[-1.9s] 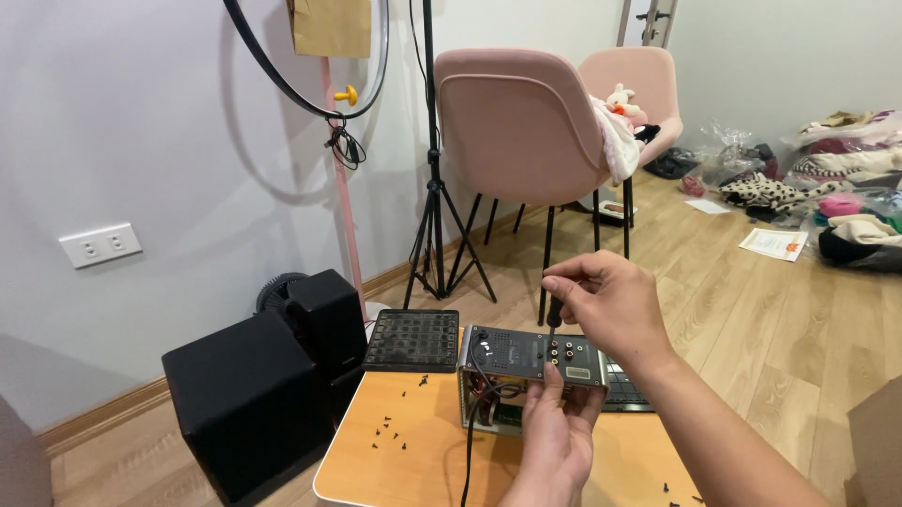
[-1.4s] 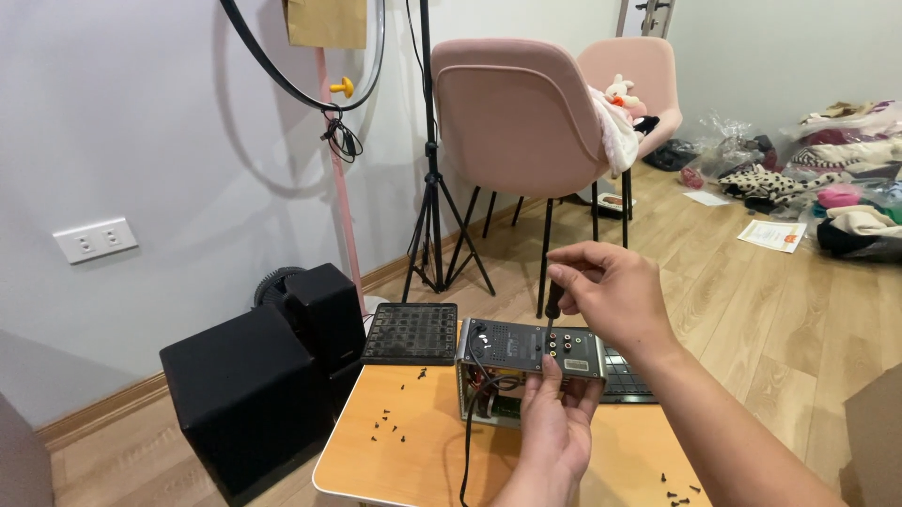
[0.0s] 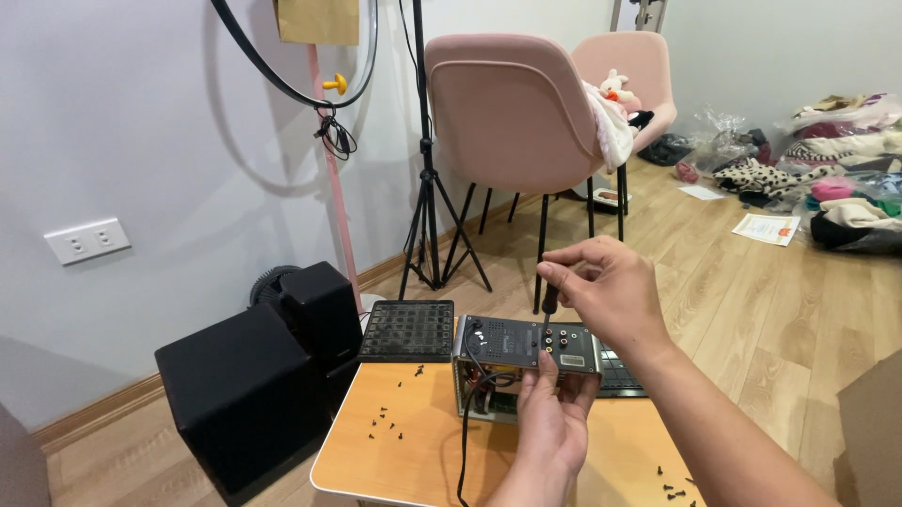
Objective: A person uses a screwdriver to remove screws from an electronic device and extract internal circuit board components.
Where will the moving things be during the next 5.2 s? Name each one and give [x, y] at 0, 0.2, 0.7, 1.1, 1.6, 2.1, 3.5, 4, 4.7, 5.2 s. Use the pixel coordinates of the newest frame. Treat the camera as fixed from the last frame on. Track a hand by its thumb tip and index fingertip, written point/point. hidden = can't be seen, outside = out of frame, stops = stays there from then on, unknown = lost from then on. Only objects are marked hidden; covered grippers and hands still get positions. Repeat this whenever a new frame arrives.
right hand: [547, 272]/[549, 266] [556, 270]/[550, 261] [558, 269]/[549, 260] [561, 267]/[550, 254] [552, 268]/[550, 264] [555, 271]/[550, 261] [554, 274]/[548, 262] [552, 271]/[544, 258] [568, 261]/[561, 245] [544, 324]/[549, 317]

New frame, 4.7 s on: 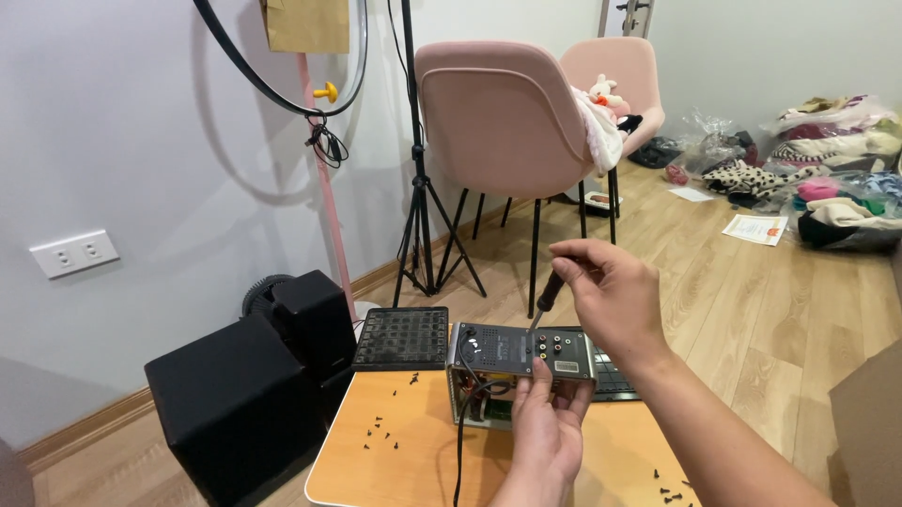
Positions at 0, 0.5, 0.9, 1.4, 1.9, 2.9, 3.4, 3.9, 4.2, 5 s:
black-handled screwdriver: [548, 294] hidden hidden hidden hidden [566, 308] [555, 310] stops
small black screw: [540, 353] [539, 348] hidden hidden hidden [607, 414] stops
left hand: [532, 363]/[546, 357] [532, 362]/[545, 353] [530, 364]/[549, 359] [533, 367]/[546, 361] [543, 366]/[533, 379] [522, 369]/[540, 365] [518, 368]/[552, 364] stops
right hand: [562, 266]/[554, 250] [539, 329]/[543, 321] [546, 351]/[539, 345] [631, 350]/[620, 341] [619, 408]/[615, 403] [566, 289]/[581, 269] [550, 298]/[560, 276] stops

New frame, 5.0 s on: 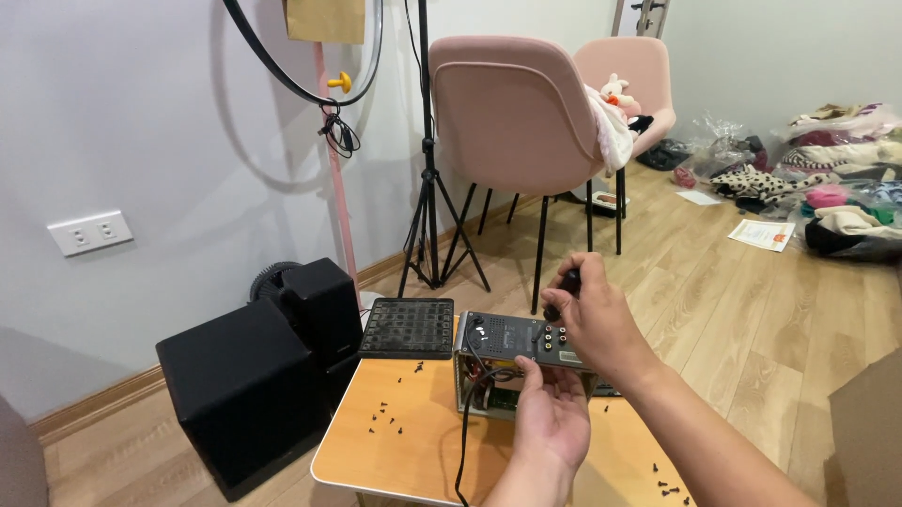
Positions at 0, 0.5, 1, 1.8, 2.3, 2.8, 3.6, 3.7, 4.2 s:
right hand: [552, 293]/[564, 273] [549, 294]/[559, 272] [543, 272]/[536, 268] [549, 277]/[541, 275] [552, 277]/[539, 262] [555, 276]/[539, 266] [556, 277]/[543, 263] [552, 276]/[541, 266] [548, 276]/[544, 269]

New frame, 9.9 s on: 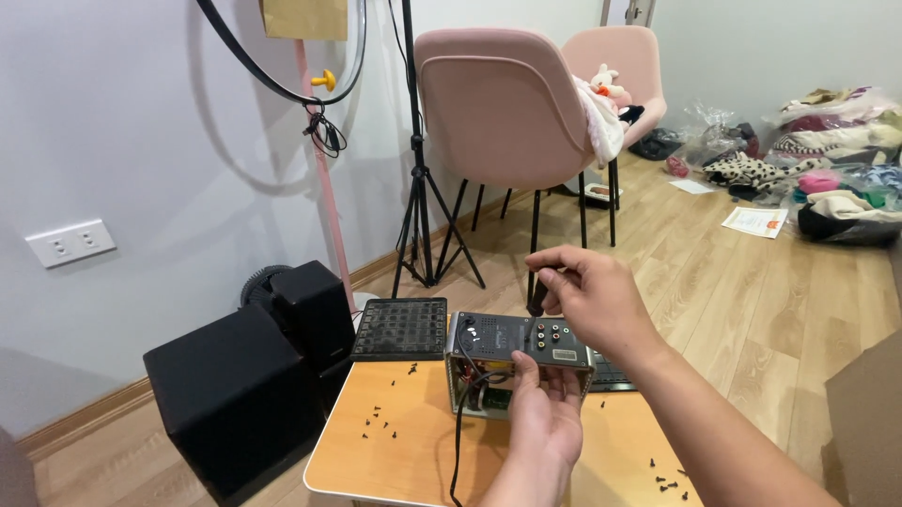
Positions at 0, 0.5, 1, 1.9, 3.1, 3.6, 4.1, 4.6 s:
small black screw: hidden hidden [525, 341] [525, 342] hidden [590, 412] [590, 412] hidden
left hand: [512, 355]/[534, 349] [512, 357]/[532, 351] [511, 356]/[531, 349] [510, 354]/[537, 344] [512, 359]/[531, 354] [515, 362]/[536, 361] [540, 422]/[549, 423] [596, 429]/[594, 426]
right hand: [544, 278]/[529, 265] [533, 279]/[529, 268] [551, 269]/[535, 248] [534, 343]/[533, 336] [598, 409]/[598, 413] [602, 353]/[601, 311] [587, 376]/[553, 327] [584, 378]/[551, 330]

